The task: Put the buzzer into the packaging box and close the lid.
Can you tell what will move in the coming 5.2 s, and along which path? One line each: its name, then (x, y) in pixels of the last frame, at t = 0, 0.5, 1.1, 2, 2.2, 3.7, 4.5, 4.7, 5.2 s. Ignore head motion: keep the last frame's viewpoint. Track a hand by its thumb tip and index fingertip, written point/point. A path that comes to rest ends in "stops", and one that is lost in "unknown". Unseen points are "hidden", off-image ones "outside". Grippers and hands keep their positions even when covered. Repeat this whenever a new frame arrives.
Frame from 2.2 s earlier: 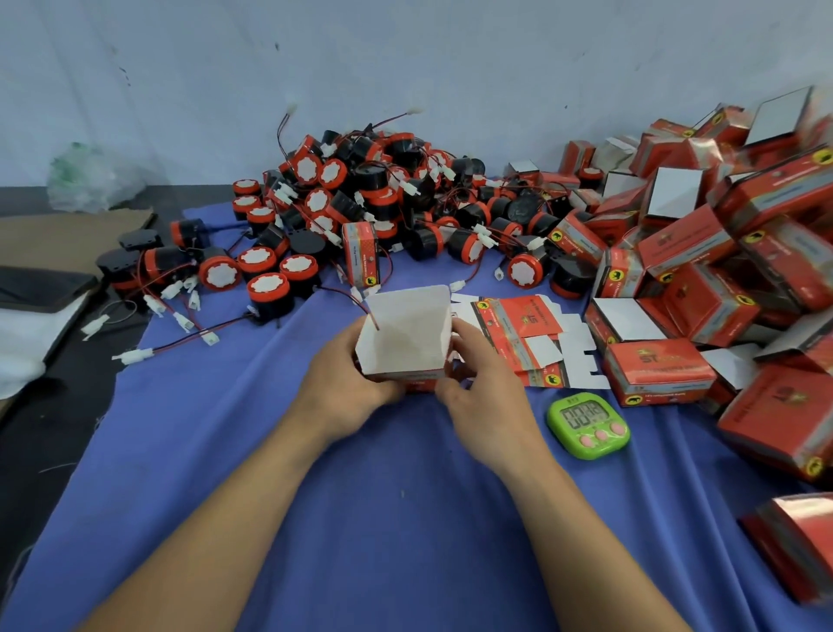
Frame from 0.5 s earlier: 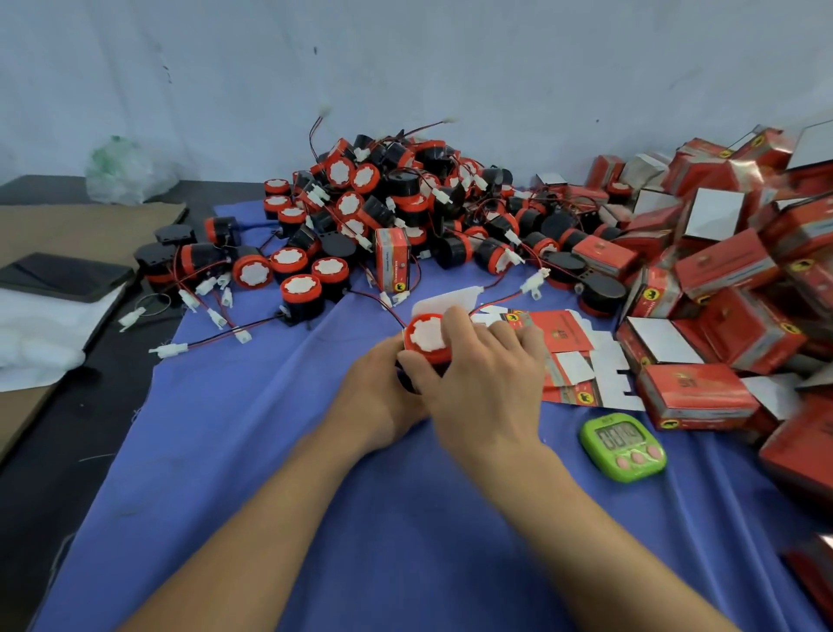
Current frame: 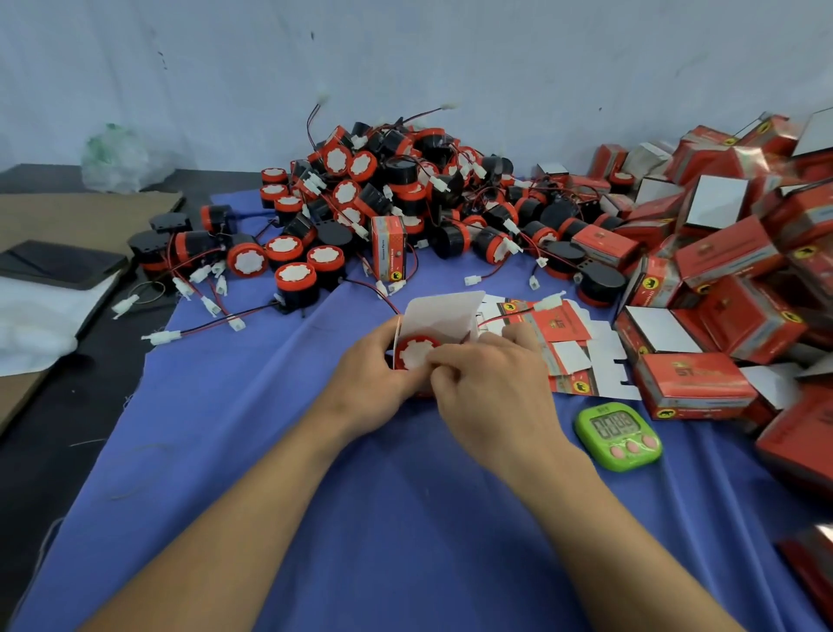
red packaging box: (436, 349) (439, 366) (438, 363) (436, 359) (434, 355) (447, 364) (445, 369) stops
red and black wired buzzer: (418, 354) (420, 360) (420, 359) (423, 358) (415, 353) (424, 358) (425, 361) (424, 362) (436, 376)
left hand: (441, 367)/(436, 330) (436, 380)/(439, 342) (436, 383)/(435, 335) (434, 371)/(433, 330) (432, 356)/(434, 328) (443, 354)/(438, 335) (460, 362)/(438, 337) (438, 362)/(445, 336) (420, 366)/(448, 335)
right hand: (455, 359)/(432, 365) (550, 293)/(537, 293) (542, 299)/(544, 297) (465, 322)/(472, 342) (448, 353)/(441, 356) (458, 358)/(444, 364) (467, 355)/(451, 341) (465, 359)/(453, 339) (460, 369)/(452, 336)

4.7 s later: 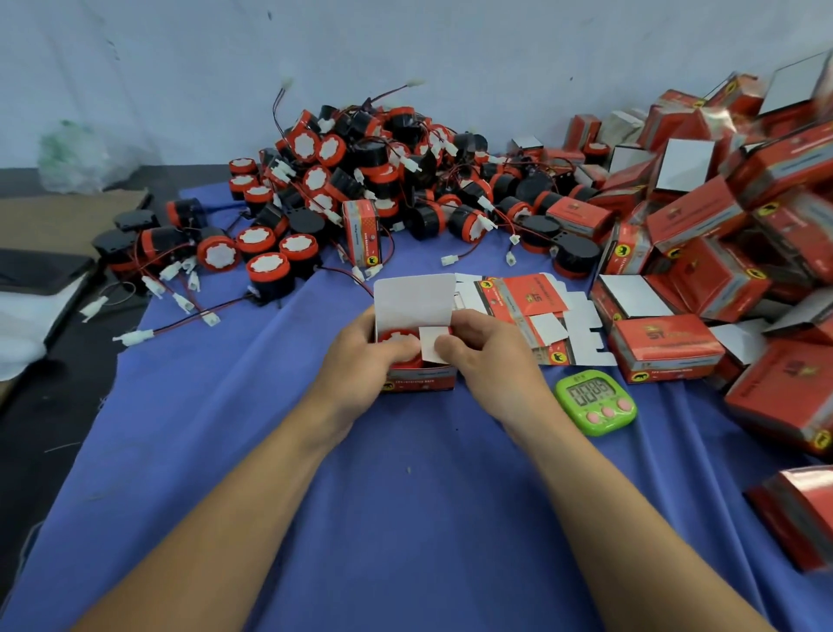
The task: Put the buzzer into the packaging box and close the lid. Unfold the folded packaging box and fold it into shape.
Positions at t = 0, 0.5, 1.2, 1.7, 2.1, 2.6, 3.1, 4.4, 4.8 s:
red packaging box: (416, 349) (418, 352) (414, 360) (414, 362) (412, 359) (416, 357) (463, 345) (793, 89) (793, 89)
red and black wired buzzer: (400, 343) (412, 356) hidden hidden hidden hidden hidden hidden hidden
red packaging box: (521, 309) (521, 309) (521, 309) (521, 309) (521, 309) (521, 309) (521, 309) (436, 296) (427, 346)
left hand: (414, 342)/(421, 316) (398, 348)/(423, 315) (406, 382)/(422, 339) (412, 356)/(422, 335) (407, 335)/(419, 337) (415, 346)/(419, 312) (402, 323)/(416, 301) (414, 317)/(367, 247) (379, 293)/(383, 278)
right hand: (442, 337)/(429, 319) (438, 348)/(427, 316) (438, 375)/(425, 347) (435, 356)/(430, 350) (444, 354)/(424, 338) (444, 391)/(426, 348) (460, 388)/(471, 337) (513, 289)/(488, 271) (471, 315)/(467, 290)

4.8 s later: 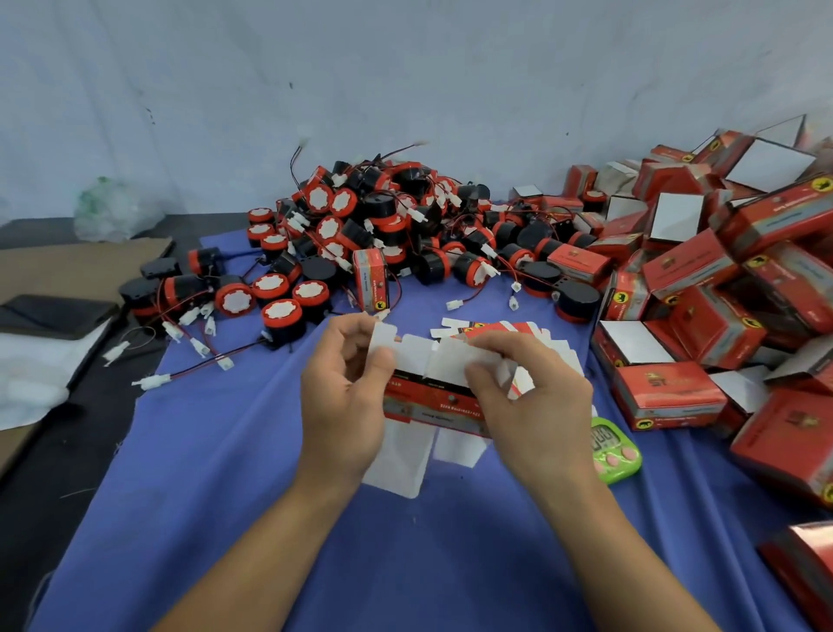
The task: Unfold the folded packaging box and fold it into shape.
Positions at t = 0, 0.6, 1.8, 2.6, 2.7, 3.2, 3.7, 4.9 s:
red packaging box: (432, 397) (377, 386) (412, 383) (400, 369) (402, 369) (397, 392) (388, 420) (404, 412)
left hand: (386, 344)/(390, 331) (341, 318)/(353, 327) (417, 391)/(412, 355) (396, 344)/(370, 304) (398, 345)/(383, 306) (390, 340)/(386, 321) (378, 370)/(393, 375) (393, 403)/(424, 332)
right hand: (475, 364)/(470, 341) (446, 380)/(432, 388) (433, 401)/(428, 414) (432, 346)/(427, 348) (423, 346)/(439, 338) (417, 355)/(402, 342) (413, 395)/(393, 366) (417, 375)/(394, 374)

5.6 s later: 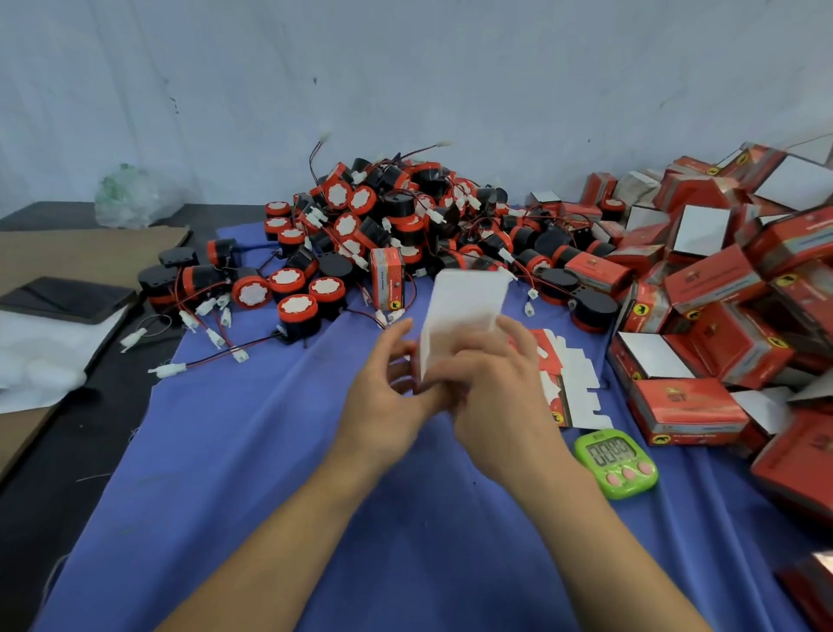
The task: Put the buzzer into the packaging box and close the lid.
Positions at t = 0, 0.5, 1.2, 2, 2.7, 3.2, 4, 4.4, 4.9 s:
red packaging box: (456, 345) (448, 373) (449, 388) (449, 382) (449, 381) (446, 384) (449, 387) (448, 404) (453, 411)
red and black wired buzzer: (592, 311) (522, 330) (424, 356) (435, 384) (435, 385) (438, 387) (436, 390) hidden hidden
left hand: (456, 393)/(423, 327) (443, 423)/(439, 379) (442, 425)/(435, 392) (442, 385)/(442, 372) (439, 386)/(439, 370) (444, 393)/(447, 369) (412, 378)/(436, 367) (421, 393)/(448, 367) (438, 406)/(450, 377)
right hand: (460, 390)/(418, 379) (564, 317)/(580, 282) (452, 367)/(437, 337) (460, 345)/(475, 360) (455, 359)/(460, 358) (489, 366)/(485, 381) (461, 383)/(453, 357) (474, 394)/(442, 373) (469, 419)/(446, 381)

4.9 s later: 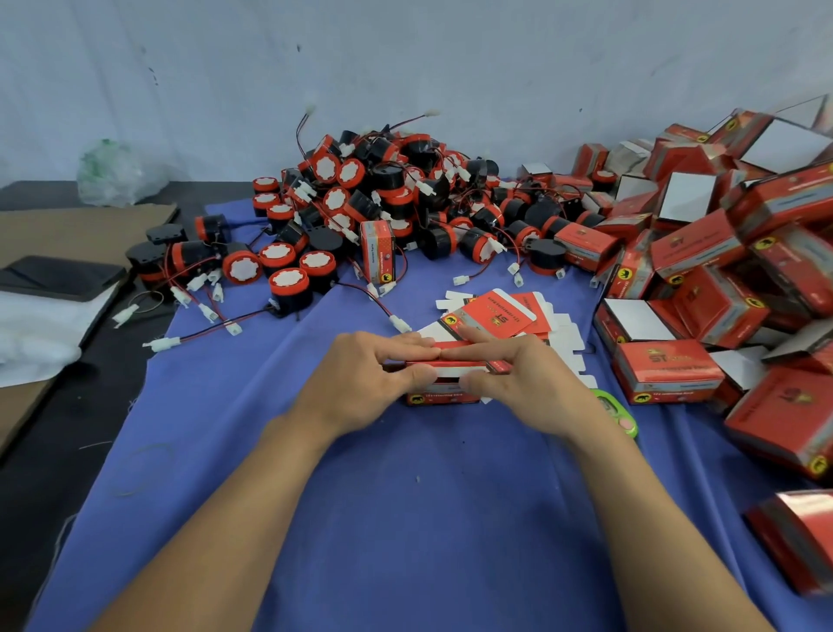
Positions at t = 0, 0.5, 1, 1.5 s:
left hand: (428, 371)/(439, 343) (423, 353)/(443, 351) (426, 379)/(441, 356) (413, 391)/(433, 363)
right hand: (458, 382)/(435, 347) (464, 374)/(444, 350) (477, 392)/(448, 360) (463, 397)/(456, 336)

